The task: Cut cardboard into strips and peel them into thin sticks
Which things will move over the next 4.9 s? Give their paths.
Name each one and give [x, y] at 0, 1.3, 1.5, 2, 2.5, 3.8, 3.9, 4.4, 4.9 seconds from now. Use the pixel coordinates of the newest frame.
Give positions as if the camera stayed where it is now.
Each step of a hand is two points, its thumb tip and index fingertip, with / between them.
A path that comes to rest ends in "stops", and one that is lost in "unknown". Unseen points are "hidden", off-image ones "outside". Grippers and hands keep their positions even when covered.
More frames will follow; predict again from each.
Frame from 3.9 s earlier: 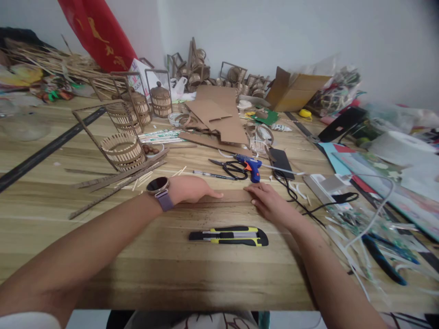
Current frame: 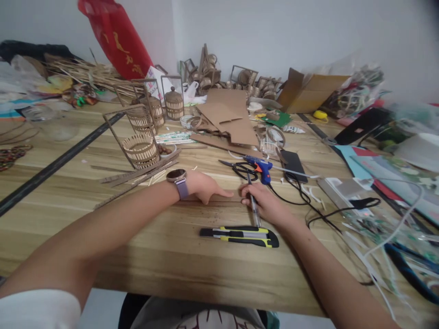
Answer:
clear pen with black grip: [253, 203] [253, 202] [253, 202] [253, 202] [257, 200] [252, 197] [251, 197] [277, 197] [293, 196]
right hand: [243, 200]/[244, 201] [243, 199]/[243, 201] [243, 200]/[243, 201] [244, 198]/[244, 202] [249, 194]/[245, 192] [231, 203]/[227, 203] [231, 204]/[226, 203] [256, 203]/[252, 203] [270, 201]/[266, 202]

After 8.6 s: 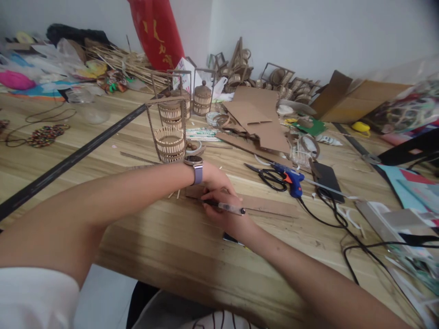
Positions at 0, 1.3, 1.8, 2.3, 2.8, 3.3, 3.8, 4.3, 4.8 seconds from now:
long narrow cardboard strip: [250, 203] [236, 202] [241, 196] [248, 203] [249, 202] [237, 203] [238, 203] [240, 202] [245, 201]
clear pen with black grip: [226, 207] [288, 211] [256, 203] [224, 206] [235, 206] [284, 212] [327, 221] [369, 211] [263, 173]
left hand: [217, 196]/[235, 204] [213, 198]/[239, 202] [212, 198]/[225, 206] [213, 194]/[238, 202] [211, 196]/[234, 205] [213, 198]/[239, 201] stops
right hand: [207, 204]/[199, 201] [260, 211]/[257, 214] [228, 206]/[224, 204] [205, 203]/[202, 204] [213, 204]/[211, 205] [255, 210]/[254, 214] [285, 214]/[286, 220] [314, 201]/[313, 202] [267, 206]/[262, 193]

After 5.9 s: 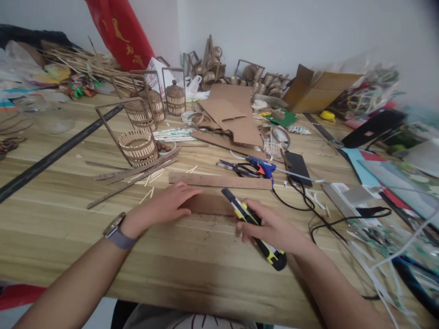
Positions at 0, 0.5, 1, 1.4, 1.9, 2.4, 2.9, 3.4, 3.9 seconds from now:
yellow and black utility knife: [254, 228] [253, 229] [253, 237] [249, 224] [216, 204] [213, 205] stops
left hand: [189, 209]/[204, 193] [186, 204]/[199, 193] [183, 202]/[197, 192] [184, 189]/[193, 182] [206, 184]/[207, 170] stops
right hand: [235, 224]/[239, 221] [237, 208]/[235, 212] [238, 227]/[231, 216] [232, 209]/[236, 217] [215, 208]/[218, 207] [216, 209]/[214, 203] [216, 207]/[218, 205] [225, 204]/[216, 205] [229, 202]/[221, 211]

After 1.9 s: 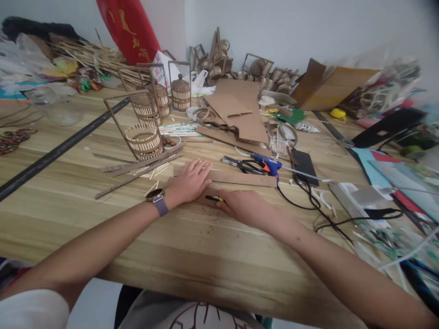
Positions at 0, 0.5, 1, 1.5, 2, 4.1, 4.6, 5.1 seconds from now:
wider cardboard strip: [209, 193] [209, 194] [209, 194] [210, 195] [210, 196] [214, 200] stops
right hand: [218, 203]/[221, 202] [219, 204]/[217, 198] [219, 202]/[222, 201] [229, 200]/[220, 200] [233, 198]/[224, 206] unknown

